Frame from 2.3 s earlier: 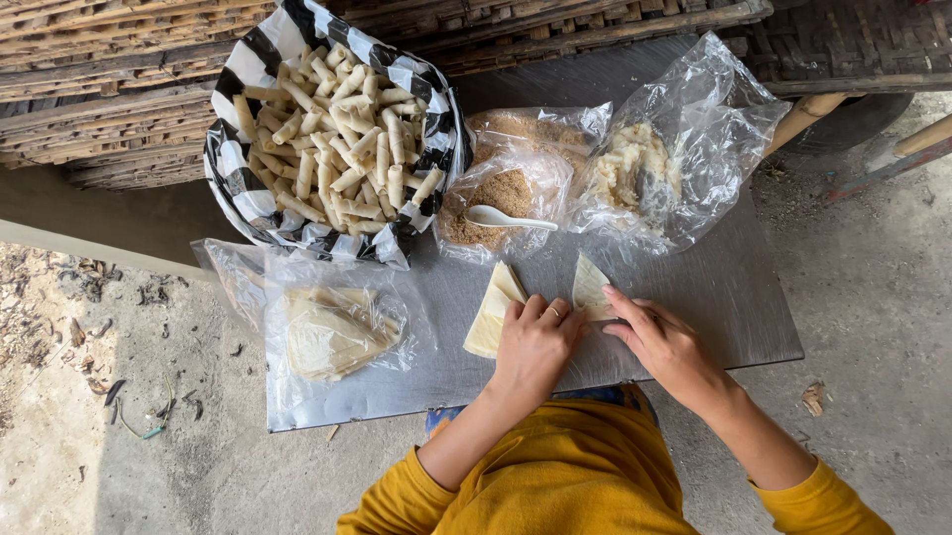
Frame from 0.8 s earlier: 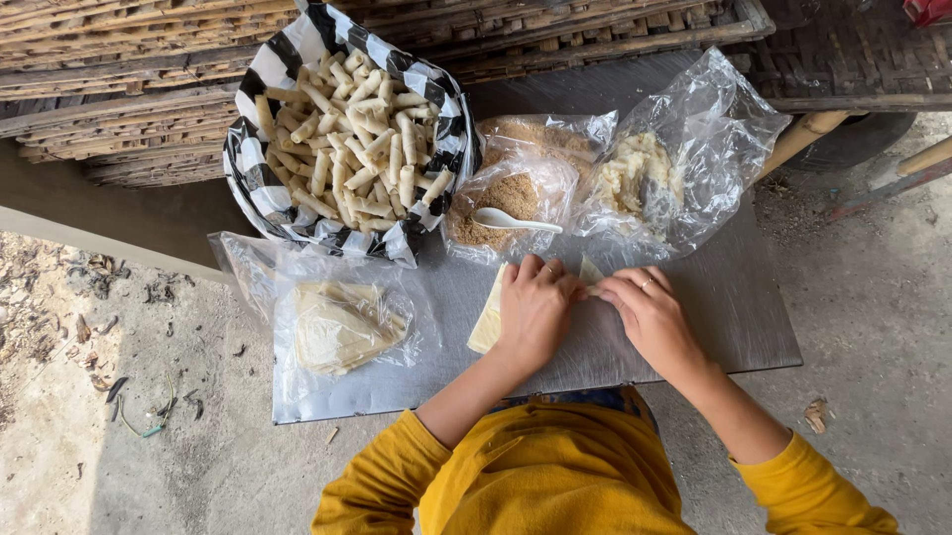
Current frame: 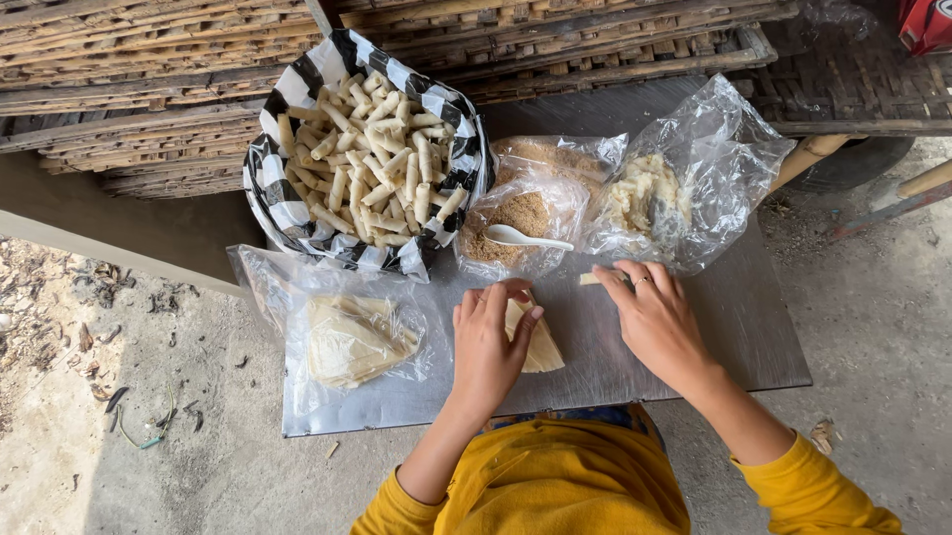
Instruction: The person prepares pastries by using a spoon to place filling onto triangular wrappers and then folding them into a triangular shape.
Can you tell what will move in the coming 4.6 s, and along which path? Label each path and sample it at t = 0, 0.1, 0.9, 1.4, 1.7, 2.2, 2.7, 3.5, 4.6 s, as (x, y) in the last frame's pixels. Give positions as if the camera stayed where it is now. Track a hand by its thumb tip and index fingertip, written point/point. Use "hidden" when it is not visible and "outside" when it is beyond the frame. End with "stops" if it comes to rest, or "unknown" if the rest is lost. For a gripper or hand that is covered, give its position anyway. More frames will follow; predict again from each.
filled pastry wrapper: hidden hidden hidden hidden hidden hidden (528, 330) (612, 330) (612, 330)
small torn wrapper piece: hidden hidden (519, 319) (629, 311) (658, 304) (683, 300) (694, 297) stops
left hand: (538, 312)/(526, 287) (523, 320)/(512, 299) (516, 351)/(499, 330) (502, 347)/(501, 330) (510, 350)/(503, 333) (539, 363)/(537, 350) (522, 352)/(506, 333) (586, 333)/(579, 329) (585, 333)/(579, 327)
right hand: (629, 303)/(602, 270) (628, 287)/(597, 262) (514, 325)/(515, 310) (646, 324)/(632, 302) (694, 298)/(682, 290) (685, 291)/(690, 278) (549, 337)/(544, 325) (659, 325)/(645, 304) (685, 219)/(661, 213)

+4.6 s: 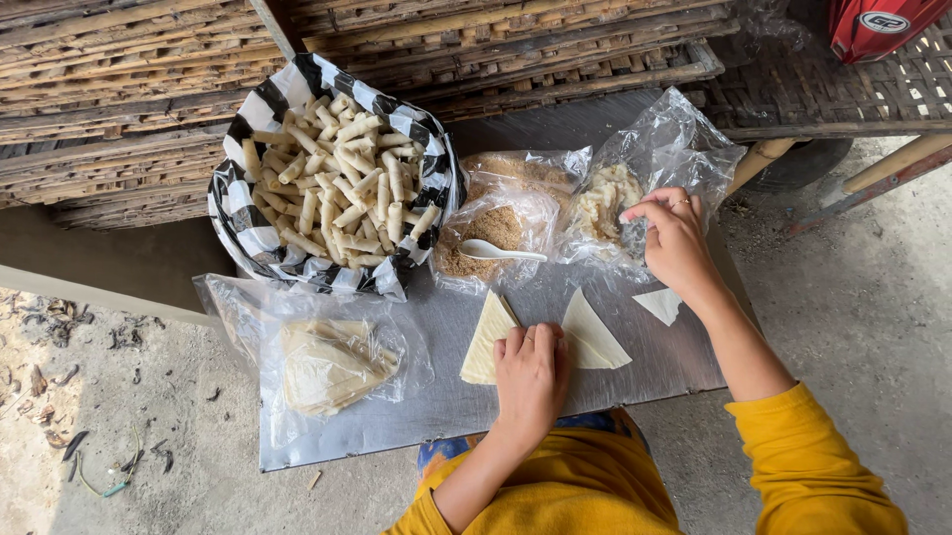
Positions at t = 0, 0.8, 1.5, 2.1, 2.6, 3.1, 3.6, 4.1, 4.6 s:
white plastic spoon: (497, 251) (497, 251) (497, 251) (497, 251) (497, 251) (498, 254) (497, 242) (554, 267) (614, 341)
right hand: (652, 226)/(630, 221) (611, 317)/(580, 294) (607, 324)/(577, 296) (615, 326)/(574, 303) (616, 348)/(589, 318) (528, 264)/(529, 241) (524, 242)/(517, 236) (607, 267)/(595, 260) (668, 352)/(658, 339)

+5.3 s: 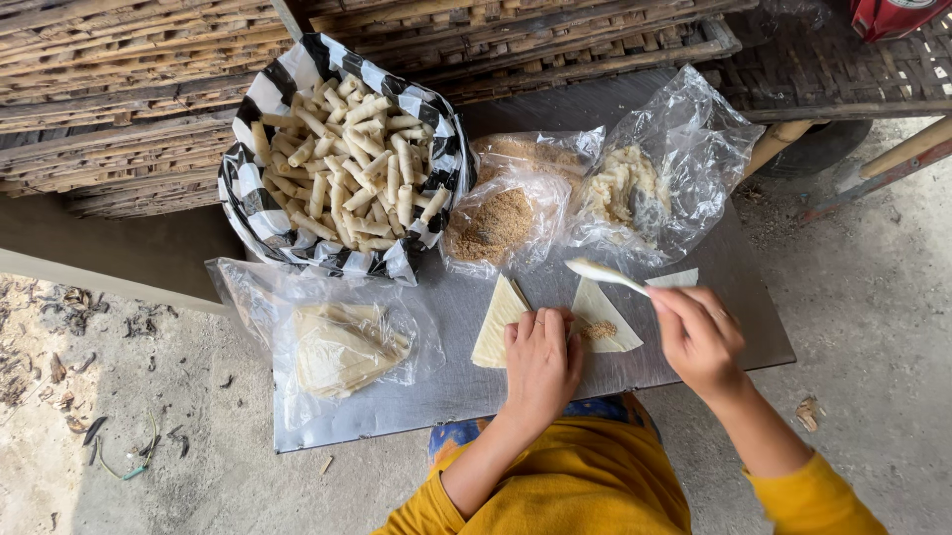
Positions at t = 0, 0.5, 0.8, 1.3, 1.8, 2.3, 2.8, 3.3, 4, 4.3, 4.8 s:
white plastic spoon: (607, 275) (512, 213) stops
small torn wrapper piece: (675, 279) (675, 279) (669, 285) (597, 330) (597, 329) (595, 331) hidden hidden hidden hidden hidden
left hand: (574, 335)/(566, 320) (573, 334)/(567, 321) (573, 332)/(567, 317) (570, 325)/(565, 314) (577, 331)/(562, 315) (580, 328)/(562, 317) (572, 331)/(563, 314) (577, 331)/(573, 327) (575, 343)/(595, 326) (577, 347)/(596, 328) (568, 343)/(583, 326)
right hand: (661, 296)/(659, 287) (676, 253)/(679, 247) (681, 274)/(687, 267) (606, 330)/(614, 318) (611, 326)/(619, 311) (612, 329)/(610, 319) (602, 342)/(592, 327) (614, 355)/(592, 334) (624, 341)/(636, 328) (615, 340)/(623, 326) (607, 354)/(603, 334)

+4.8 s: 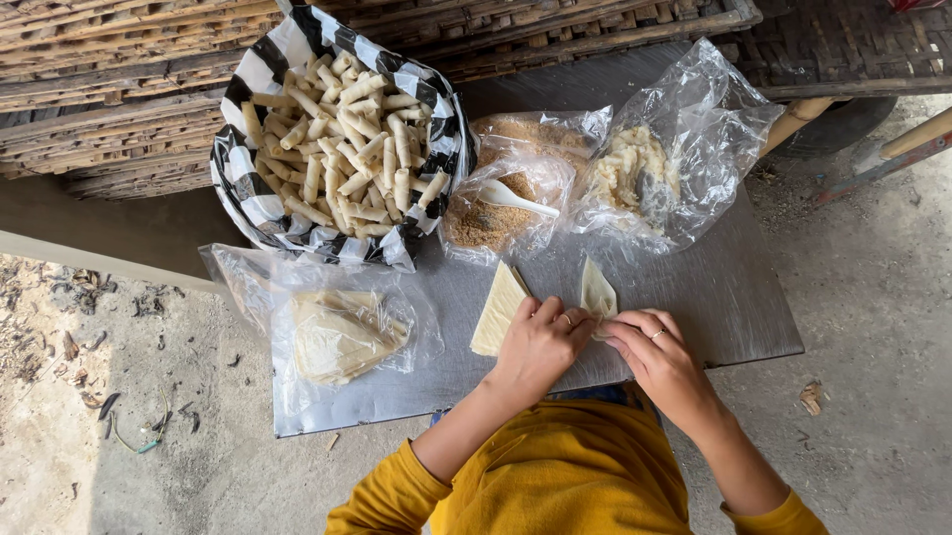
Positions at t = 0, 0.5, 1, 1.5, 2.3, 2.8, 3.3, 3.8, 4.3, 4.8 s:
filled pastry wrapper: (598, 300) (593, 296) (593, 303) (597, 300) (598, 291) (586, 278) (591, 262) (491, 227) hidden hidden
left hand: (571, 336)/(587, 318) (583, 316)/(581, 308) (580, 327)/(581, 316) (581, 310)/(581, 305) (589, 300)/(578, 292) (567, 268)/(557, 247) (577, 284)/(582, 247) (499, 236)/(490, 217) (398, 116)/(381, 87) (402, 80)/(392, 62)
right hand: (611, 348)/(607, 327) (607, 315)/(611, 295) (601, 334)/(606, 315) (609, 309)/(614, 299) (606, 306)/(609, 289) (625, 299)/(597, 265) (626, 265)/(609, 240) (599, 280)/(604, 248) (590, 289)/(590, 260) (598, 288)/(597, 261)

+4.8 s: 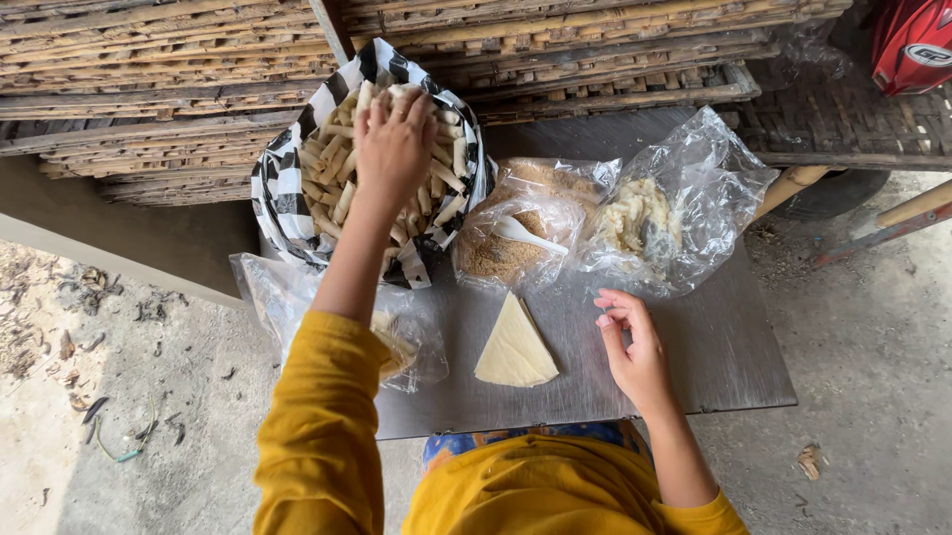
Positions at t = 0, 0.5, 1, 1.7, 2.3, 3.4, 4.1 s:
triangular pastry wrapper: hidden hidden (510, 355) (583, 328) (585, 316) stops
triangular pastry wrapper: hidden hidden hidden hidden (537, 335) (560, 351) (553, 361)
left hand: (434, 115)/(426, 98) (449, 231)/(434, 189) (497, 368)/(489, 349) (502, 384)/(488, 342) (496, 371)/(483, 344) (555, 368)/(547, 362) (548, 371)/(550, 362)
right hand: (604, 320)/(604, 294) (502, 387)/(498, 363) (534, 360)/(532, 357) (587, 367)/(596, 342) (556, 334)/(550, 330) (590, 339)/(576, 322) (572, 363)/(577, 353)

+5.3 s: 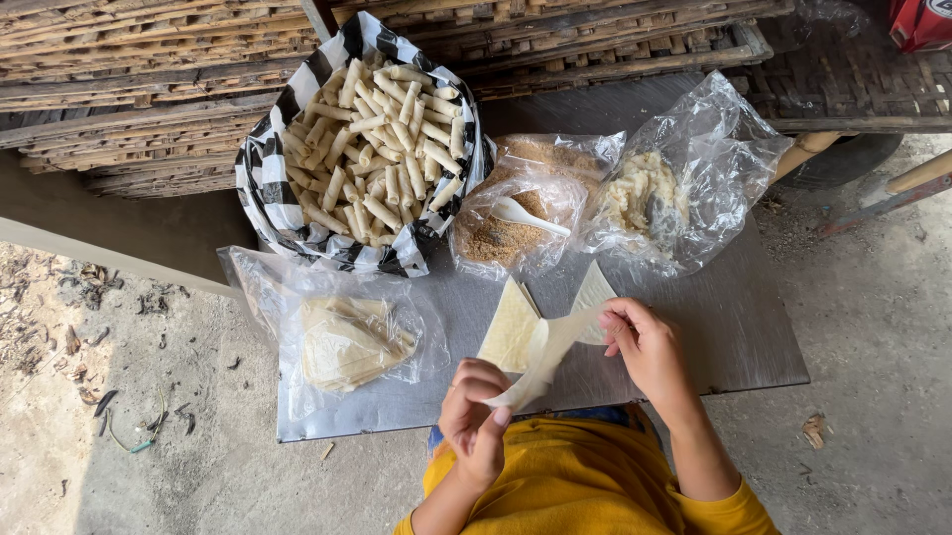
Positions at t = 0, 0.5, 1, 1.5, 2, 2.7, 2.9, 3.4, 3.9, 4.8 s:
triangular pastry wrapper: (573, 330) (543, 357) (577, 327) (727, 310) (680, 323) stops
thin pale wrapper sheet: (521, 386) (527, 382) (555, 375) (552, 370) (561, 366) (599, 347) (598, 346) (508, 317) (453, 309) (474, 326)
small torn wrapper piece: hidden hidden hidden hidden hidden hidden hidden (715, 340) (688, 334) (687, 340)
left hand: (508, 410)/(503, 404) (549, 368)/(544, 362) (575, 360)/(553, 319) (547, 356)/(542, 324) (550, 349)/(543, 312) (604, 360)/(576, 314) (600, 357)/(574, 315) (515, 323)/(505, 302) (453, 319)/(433, 296) (499, 342)/(478, 313)
right hand: (603, 318)/(601, 314) (551, 359)/(547, 327) (605, 317)/(598, 309) (710, 303)/(746, 283) (696, 308)/(713, 291) (613, 353)/(608, 334) (614, 355)/(607, 335) (719, 345)/(712, 322) (690, 334)/(705, 299) (544, 330)/(541, 330)

